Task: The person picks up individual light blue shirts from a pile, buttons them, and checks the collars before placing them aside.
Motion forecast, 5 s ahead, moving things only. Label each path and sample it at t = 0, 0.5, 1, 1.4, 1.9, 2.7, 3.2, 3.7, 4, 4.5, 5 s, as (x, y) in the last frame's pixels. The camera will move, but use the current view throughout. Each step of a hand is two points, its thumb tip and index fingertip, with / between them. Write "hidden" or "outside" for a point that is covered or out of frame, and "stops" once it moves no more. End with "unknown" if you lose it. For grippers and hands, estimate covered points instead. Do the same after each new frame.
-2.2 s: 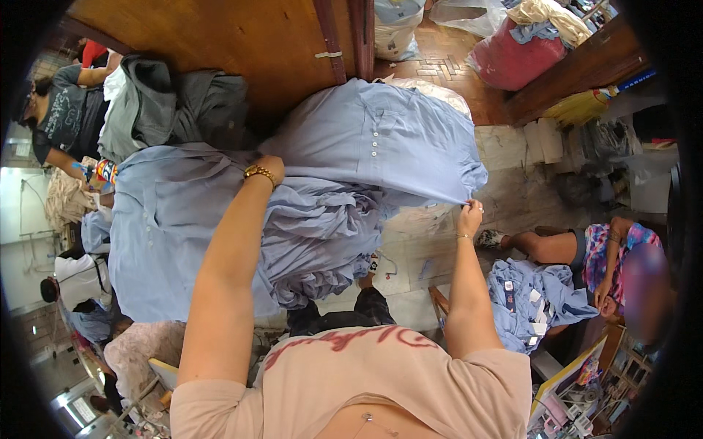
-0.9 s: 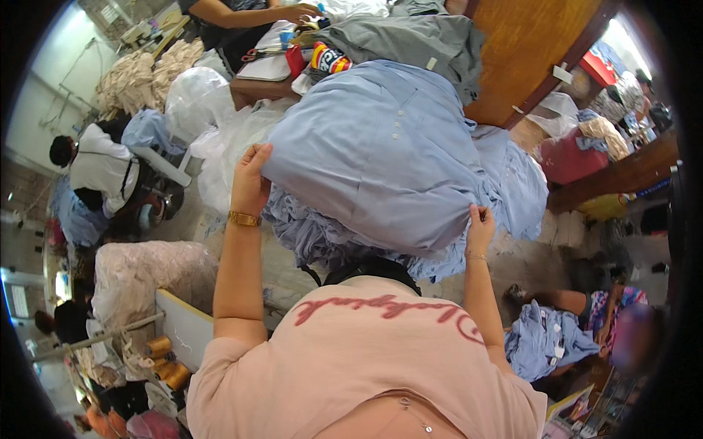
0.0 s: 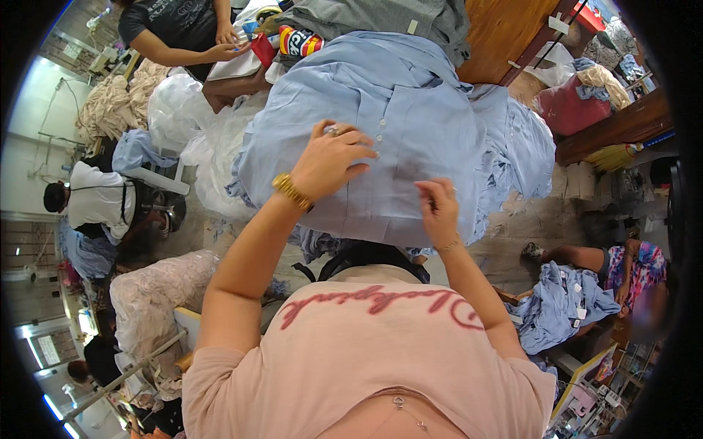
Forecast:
small thread snips: (433, 204) (388, 188) (393, 191) (381, 184) (398, 162) (396, 149) (389, 139) (400, 144) (404, 134) (409, 118) (414, 103)
left hand: (363, 173)/(372, 156) (361, 185)/(381, 138) (351, 202)/(364, 190) (353, 203)/(362, 195) (368, 142)/(368, 140) (382, 128)/(384, 126) (381, 124)/(380, 123) (365, 100)/(379, 88) (259, 152)/(250, 141) (221, 178)/(228, 171) (405, 122)/(398, 115)
right hand: (426, 197)/(420, 186) (389, 193)/(378, 178) (393, 191)/(385, 183) (383, 179)/(382, 174) (398, 172)/(402, 159) (396, 159)/(402, 148) (387, 145)/(397, 145) (399, 149)/(404, 140) (482, 203)/(481, 196) (468, 233)/(470, 236) (412, 101)/(415, 96)

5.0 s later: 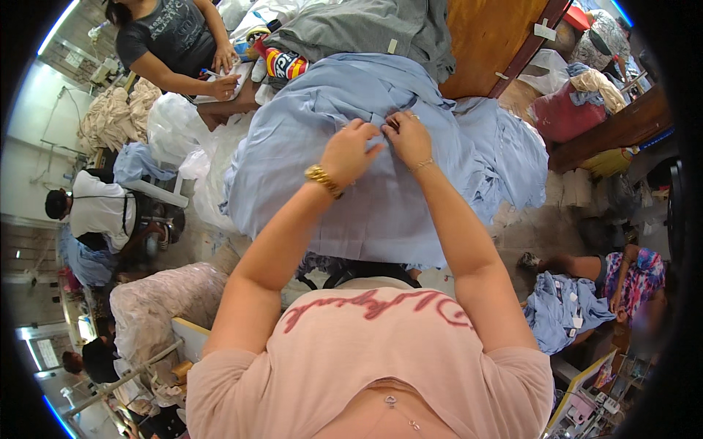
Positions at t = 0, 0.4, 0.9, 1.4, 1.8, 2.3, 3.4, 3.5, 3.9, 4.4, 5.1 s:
light blue button shirt: (362, 170) (361, 169) (354, 169) (351, 172) (350, 175) (350, 173) (353, 175) (353, 175) (355, 175) (349, 178) (348, 176)
small thread snips: (392, 124) (422, 136) (402, 206) (396, 93) (371, 147) (394, 159) (390, 131) (391, 130) (387, 146) (374, 150) (373, 151)
left hand: (380, 145)/(374, 138) (365, 134)/(364, 136) (344, 135)/(353, 132) (359, 143)/(360, 140) (357, 134)/(357, 132) (259, 90)/(267, 86) (349, 183)/(347, 168) (353, 175)/(350, 165) (339, 160)/(341, 161) (363, 132)/(365, 132) (357, 136)/(356, 137)
right hand: (390, 122)/(393, 117) (403, 137)/(404, 139) (384, 199)/(386, 196) (376, 95)/(379, 99) (374, 155)/(380, 152) (389, 158)/(392, 155) (372, 136)/(375, 132) (376, 142)/(378, 133) (378, 151)/(381, 140) (374, 155)/(375, 144) (368, 157)/(377, 154)

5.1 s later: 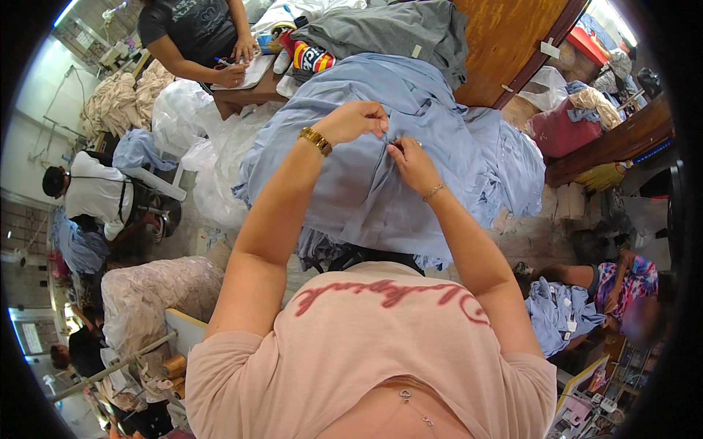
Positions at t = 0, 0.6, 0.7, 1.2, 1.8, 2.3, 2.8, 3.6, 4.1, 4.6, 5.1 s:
small thread snips: (394, 144) (409, 151) (394, 147) (392, 145) (396, 142) (395, 143) (394, 170) (390, 183) (385, 184) (443, 189) (473, 237)
left hand: (385, 126)/(383, 127) (341, 90)/(346, 92) (356, 96)/(358, 99) (376, 138)/(375, 135) (372, 127)/(370, 123) (378, 129)/(375, 127) (359, 163)/(354, 160) (368, 173)/(366, 171) (368, 178)/(366, 177) (328, 156)/(332, 136) (261, 172)/(263, 177)
right hand: (390, 148)/(398, 148) (402, 153)/(409, 150) (388, 153)/(396, 146) (390, 150)/(397, 148) (393, 143)/(398, 145) (392, 146)/(399, 144) (383, 173)/(397, 165) (384, 188)/(392, 176) (383, 186)/(389, 181) (432, 185)/(440, 181) (471, 224)/(470, 228)

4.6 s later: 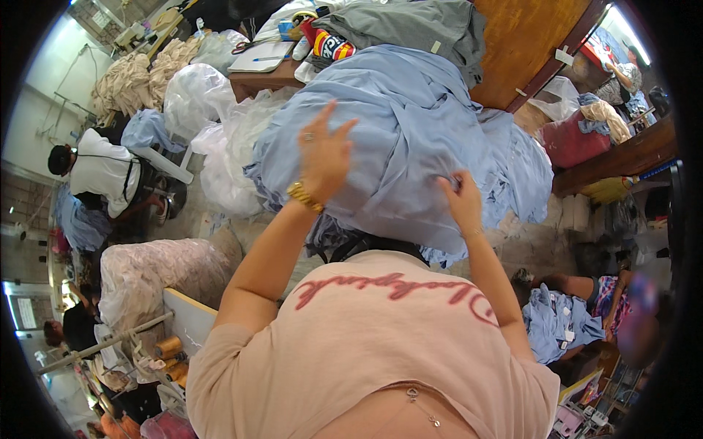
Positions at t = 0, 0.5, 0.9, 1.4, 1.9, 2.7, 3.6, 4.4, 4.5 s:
light blue button shirt: (382, 156) (387, 155) (396, 156) (497, 153) (490, 119) (586, 250) (535, 145) (517, 159) (517, 159)
small thread snips: (455, 183) (480, 235) (504, 246) (644, 221) hidden (648, 314) hidden hidden hidden
left hand: (345, 138)/(350, 119) (275, 151)/(276, 157) (278, 165)/(277, 163) (323, 126)/(328, 97) unknown
right hand: (444, 178)/(452, 175) (479, 221)/(478, 226) (495, 235)/(494, 242) (658, 193)/(652, 187) unknown

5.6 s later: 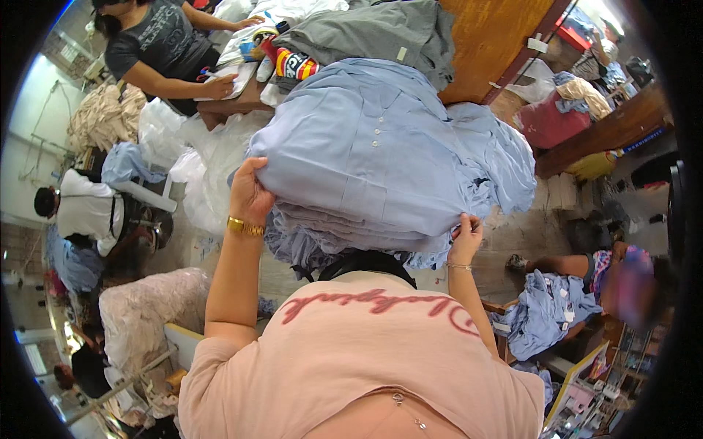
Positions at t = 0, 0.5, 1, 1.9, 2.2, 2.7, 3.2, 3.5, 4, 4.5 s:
light blue button shirt: (368, 148) (361, 161) (375, 87) (358, 201) (368, 195) (365, 156) (367, 98) (365, 6) (366, 176) (364, 175)
small thread snips: (459, 228) (491, 246) (616, 142) (464, 203) (497, 179) (564, 122) (625, 55) hidden hidden hidden
left hand: (255, 154)/(268, 145) (205, 140)/(205, 130) unknown
right hand: (466, 215)/(465, 220) (501, 214)/(502, 222) (625, 102)/(619, 103) (454, 198)/(456, 199) (536, 177)/(535, 183) (657, 161)/(657, 136) (604, 44)/(602, 41) (620, 109)/(617, 106) (473, 247)/(473, 243) (430, 202)/(426, 185)

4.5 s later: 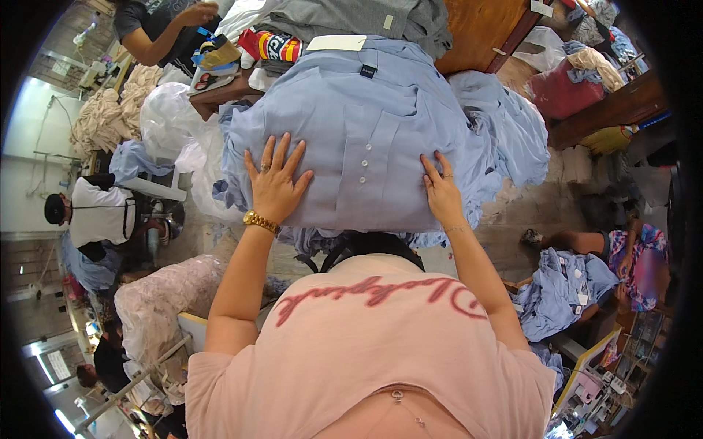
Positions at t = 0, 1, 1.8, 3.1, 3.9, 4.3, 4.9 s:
small thread snips: hidden hidden (380, 172) (404, 178) (375, 185) (433, 191) (460, 221)
left hand: (305, 172)/(302, 149) (351, 159)/(348, 161) (360, 157)/(358, 155) (332, 256)/(328, 251) (358, 191)/(355, 189) (290, 253)/(288, 244) (241, 191)/(241, 190)
right hand: (431, 179)/(425, 160) (440, 175)/(431, 163) (380, 180)/(389, 174) (400, 186)/(404, 171) (377, 191)/(376, 182) (431, 196)/(434, 189) (449, 221)/(452, 218)

